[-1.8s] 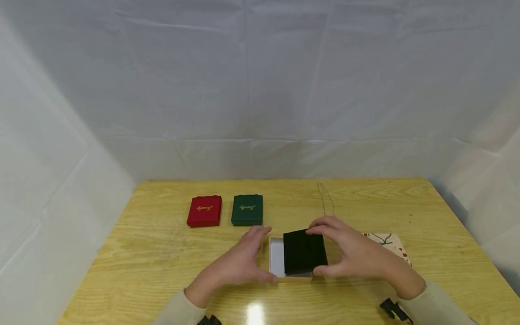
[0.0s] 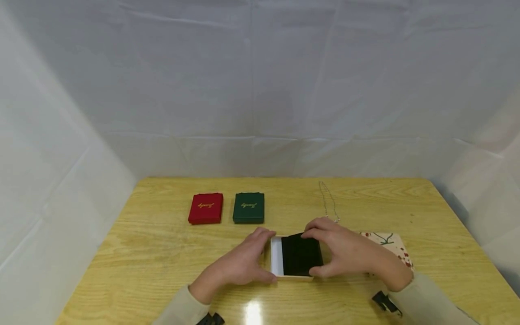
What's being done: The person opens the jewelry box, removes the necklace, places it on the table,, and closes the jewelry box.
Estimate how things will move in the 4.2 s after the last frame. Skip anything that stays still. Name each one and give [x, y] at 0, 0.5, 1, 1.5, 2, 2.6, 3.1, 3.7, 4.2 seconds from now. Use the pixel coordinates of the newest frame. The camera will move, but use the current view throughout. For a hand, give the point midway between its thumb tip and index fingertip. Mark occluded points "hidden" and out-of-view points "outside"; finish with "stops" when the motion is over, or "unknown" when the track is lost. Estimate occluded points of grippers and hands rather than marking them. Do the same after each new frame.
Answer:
right hand: [297, 250] [293, 251] [289, 253] [286, 256] [287, 254] [289, 256] [289, 256] [291, 253] [306, 244]

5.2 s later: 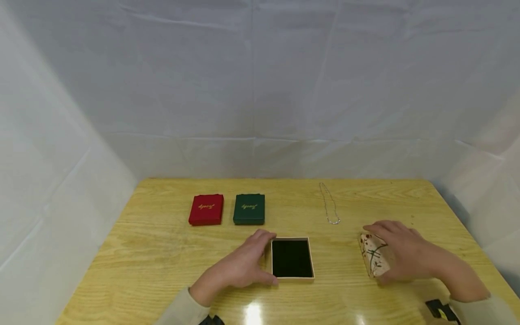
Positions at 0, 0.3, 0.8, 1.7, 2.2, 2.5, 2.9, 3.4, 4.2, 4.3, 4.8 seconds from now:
cream jewelry box base: [292, 259] [292, 259] [291, 259] [292, 259] [293, 259] [288, 261] [280, 262] [288, 278] hidden hidden hidden
cream floral box lid: [376, 255] [376, 255] [382, 254] [355, 243] [327, 245] [311, 249] [300, 253] [293, 254] [291, 258] stops
right hand: [358, 250] [367, 253] [369, 254] [341, 240] [315, 242] [302, 245] [290, 248] [284, 250] [281, 253] stops

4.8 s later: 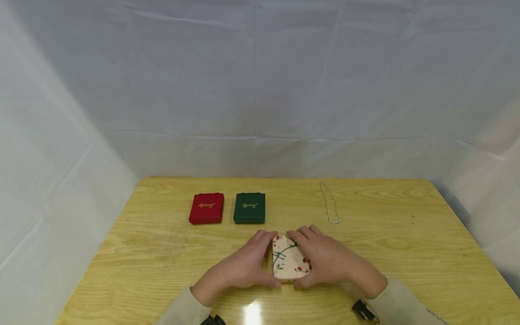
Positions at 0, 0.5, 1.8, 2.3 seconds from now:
cream floral box lid: [292, 257] [292, 258] [298, 248] [303, 220]
right hand: [281, 254] [284, 255] [296, 245] [300, 220]

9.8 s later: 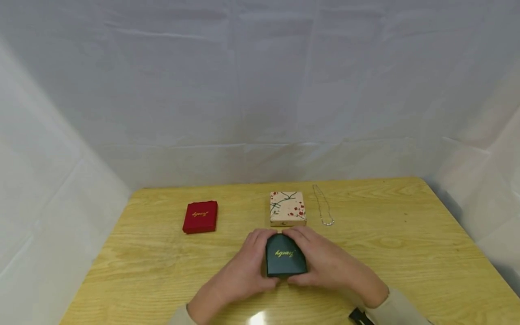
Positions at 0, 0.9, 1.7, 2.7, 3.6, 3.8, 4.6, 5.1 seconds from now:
green jewelry box lid: [285, 255] [288, 255] [290, 256] [290, 256] [292, 255] [292, 255] [302, 252] [312, 253]
right hand: [277, 251] [277, 252] [278, 254] [278, 254] [280, 252] [280, 251] [289, 249] [299, 251]

